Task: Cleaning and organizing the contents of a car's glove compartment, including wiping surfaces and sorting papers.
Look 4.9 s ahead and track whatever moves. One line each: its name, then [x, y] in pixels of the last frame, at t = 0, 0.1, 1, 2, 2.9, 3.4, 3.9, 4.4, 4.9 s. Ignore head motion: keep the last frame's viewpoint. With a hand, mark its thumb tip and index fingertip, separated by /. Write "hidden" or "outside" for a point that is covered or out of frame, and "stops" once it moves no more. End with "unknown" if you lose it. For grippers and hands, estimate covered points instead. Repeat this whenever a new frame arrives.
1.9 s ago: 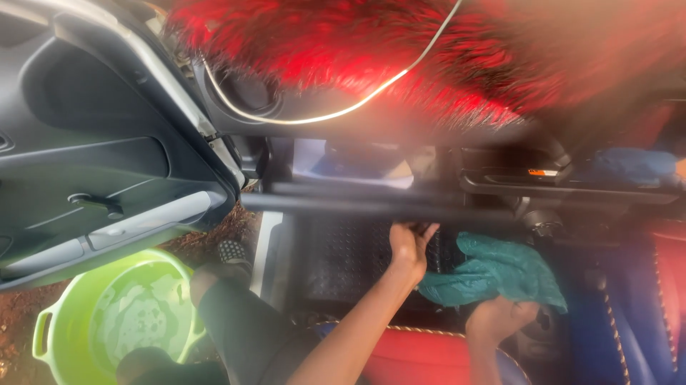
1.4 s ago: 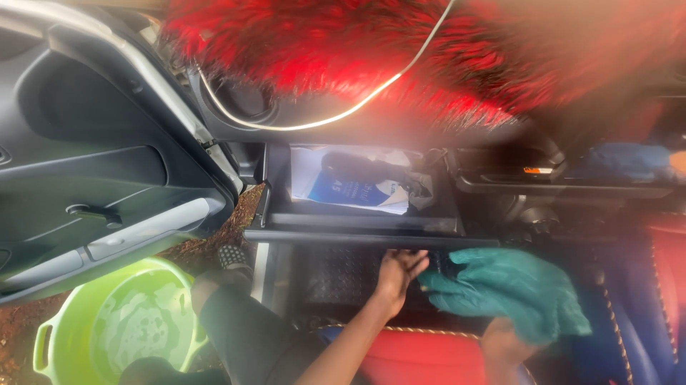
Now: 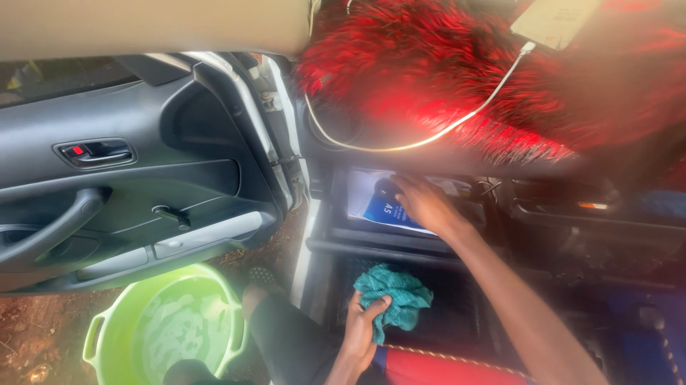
teal cleaning cloth: [393, 297] [393, 297] [387, 311] [380, 326] [396, 328] hidden hidden hidden hidden
blue notebook with papers: [391, 203] [391, 200] [381, 198] [397, 239] hidden hidden outside hidden hidden
black fabric bag: [388, 190] [388, 189] hidden hidden hidden hidden [542, 358] hidden hidden
yellow Sunlight soap bar: hidden hidden hidden hidden [446, 194] [446, 194] [446, 194] [427, 201] [436, 205]
left hand: [389, 298]/[371, 286] [390, 300]/[367, 286] [386, 311]/[372, 299] [363, 298]/[342, 277] [400, 299]/[411, 293] outside outside [409, 353]/[412, 346] [386, 353]/[389, 344]
right hand: [397, 198]/[391, 183] [383, 206]/[383, 178] [384, 215]/[369, 178] [429, 251]/[384, 233] unknown

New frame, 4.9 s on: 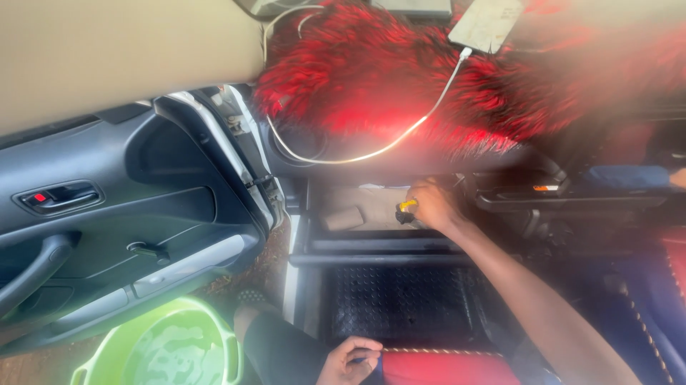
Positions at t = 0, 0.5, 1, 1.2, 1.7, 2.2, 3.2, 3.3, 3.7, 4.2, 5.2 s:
black fabric bag: hidden hidden hidden hidden hidden hidden [511, 342] [511, 342] [511, 342] [515, 352] [422, 299]
yellow Sunlight soap bar: [407, 205] [403, 220] [402, 18] [398, 53] stops
cardboard tube: [344, 219] [344, 219] [344, 219] [344, 219] [340, 219] [379, 217] stops
left hand: [376, 357]/[378, 348] [347, 332]/[352, 327] [358, 335]/[362, 331] [353, 337]/[357, 332] [352, 333]/[356, 329] [343, 301]/[349, 300] outside outside outside/[471, 358] [506, 378]/[532, 359] [364, 322]/[371, 285]
right hand: [409, 206]/[407, 201] [419, 216]/[419, 213] [421, 49]/[421, 56] [421, 91]/[409, 81] [360, 216]/[339, 206] [397, 196]/[396, 189] outside outside outside/[597, 382] [649, 363]/[645, 352] [467, 271]/[461, 266]

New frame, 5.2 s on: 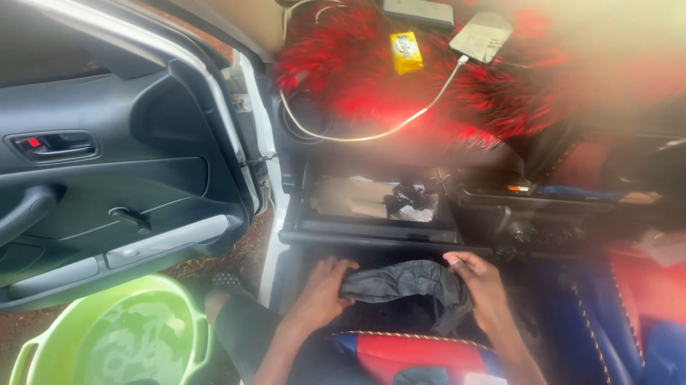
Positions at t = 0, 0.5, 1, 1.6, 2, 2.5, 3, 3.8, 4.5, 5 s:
black fabric bag: [405, 283] [342, 291] [312, 300] [340, 299] [362, 293] [328, 293] [338, 289] [350, 299] hidden hidden
cardboard tube: [369, 209] [369, 209] [369, 209] [369, 209] [362, 203] [347, 282] [350, 293] hidden hidden hidden
brown paper envelope: [348, 196] [348, 196] [348, 196] [348, 196] [348, 196] [348, 196] [348, 196] [367, 215] [356, 272] [330, 263]
left hand: [348, 302]/[358, 267] [334, 287]/[335, 267] [262, 280]/[270, 280] [299, 287]/[308, 285] [327, 284]/[340, 280] [302, 284]/[324, 280] [312, 287]/[320, 278] [329, 291]/[346, 285] [335, 285]/[335, 271] unknown
right hand: [448, 260]/[443, 256] [343, 292]/[346, 252] [348, 275]/[340, 274] [380, 269]/[375, 265] [368, 215]/[355, 192] [355, 295]/[334, 282] [351, 204]/[326, 197] [390, 247]/[374, 236] [375, 296]/[375, 272] [309, 367]/[322, 308]

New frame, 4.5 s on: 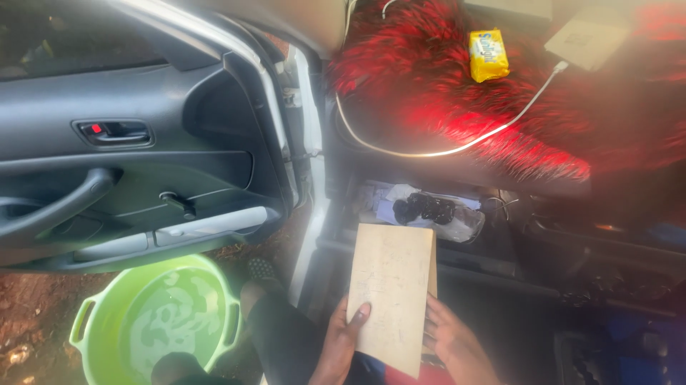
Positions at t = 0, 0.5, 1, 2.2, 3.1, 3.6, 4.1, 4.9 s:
black fabric bag: hidden hidden hidden [324, 298] [373, 340] [386, 342] [398, 345] [367, 375]
brown paper envelope: [392, 294] [367, 286] [365, 324] [391, 301] [430, 287] [458, 306] [482, 322] [399, 331]
right hand: [411, 325]/[413, 295] outside/[353, 334] [386, 361]/[378, 351] [392, 340]/[436, 348] [450, 342]/[441, 320] unknown

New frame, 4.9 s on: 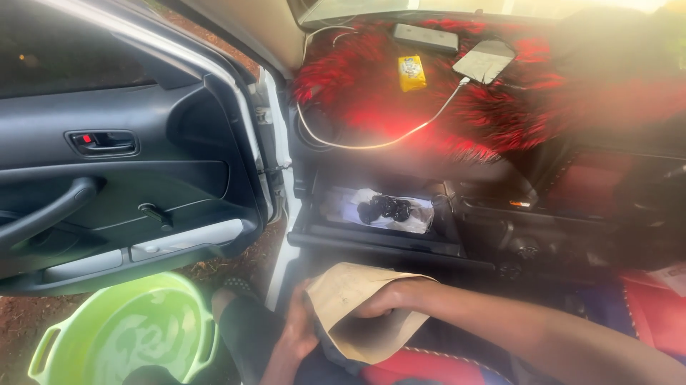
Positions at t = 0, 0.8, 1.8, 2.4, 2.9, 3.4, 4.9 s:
black fabric bag: [338, 353] hidden hidden [355, 291] [329, 309] [323, 293] [339, 299]
brown paper envelope: [364, 310] [376, 328] [362, 306] [419, 311] [350, 331] [363, 343] [337, 300]
left hand: [309, 278]/[333, 283] [318, 300]/[335, 304] [360, 294]/[374, 293] [346, 280]/[329, 307] [319, 273]/[295, 296] [367, 306]/[337, 323] [327, 281]/[334, 284]
right hand: [361, 306]/[368, 307] [417, 342]/[393, 258] [381, 339]/[383, 304] [406, 298]/[412, 297] [350, 345]/[332, 316] [346, 325]/[344, 326] [408, 219]/[402, 222]

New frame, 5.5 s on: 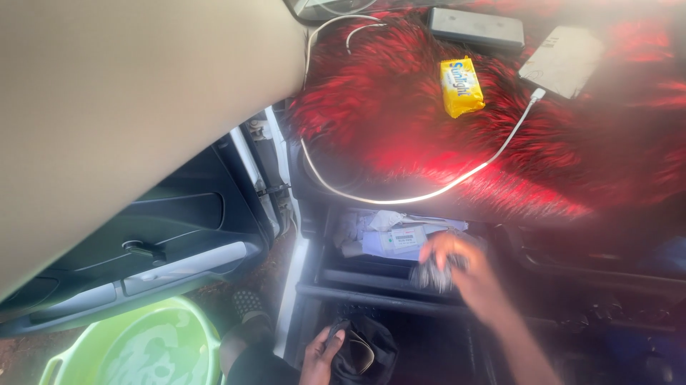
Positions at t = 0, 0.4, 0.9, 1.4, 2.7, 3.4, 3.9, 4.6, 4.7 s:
black fabric bag: [362, 349] [356, 339] [362, 349] [364, 351] [355, 358] [364, 360] [366, 366] outside outside
brown paper envelope: [360, 352] [365, 350] [371, 349] [377, 347] [370, 346] [378, 350] [379, 356] hidden hidden
small white labelled packet: [403, 238] [403, 238] [403, 238] [418, 233] outside outside hidden hidden hidden
left hand: [342, 331]/[350, 322] [359, 353]/[371, 341] [349, 344]/[347, 321] [349, 344]/[350, 324] [338, 343]/[341, 332] [343, 352]/[351, 344] [352, 356]/[357, 346] [374, 368]/outside [381, 365]/outside
right hand: [441, 268]/[436, 271] [364, 328]/[356, 322] [384, 338]/[372, 336] [432, 233]/[412, 228] outside outside outside outside outside

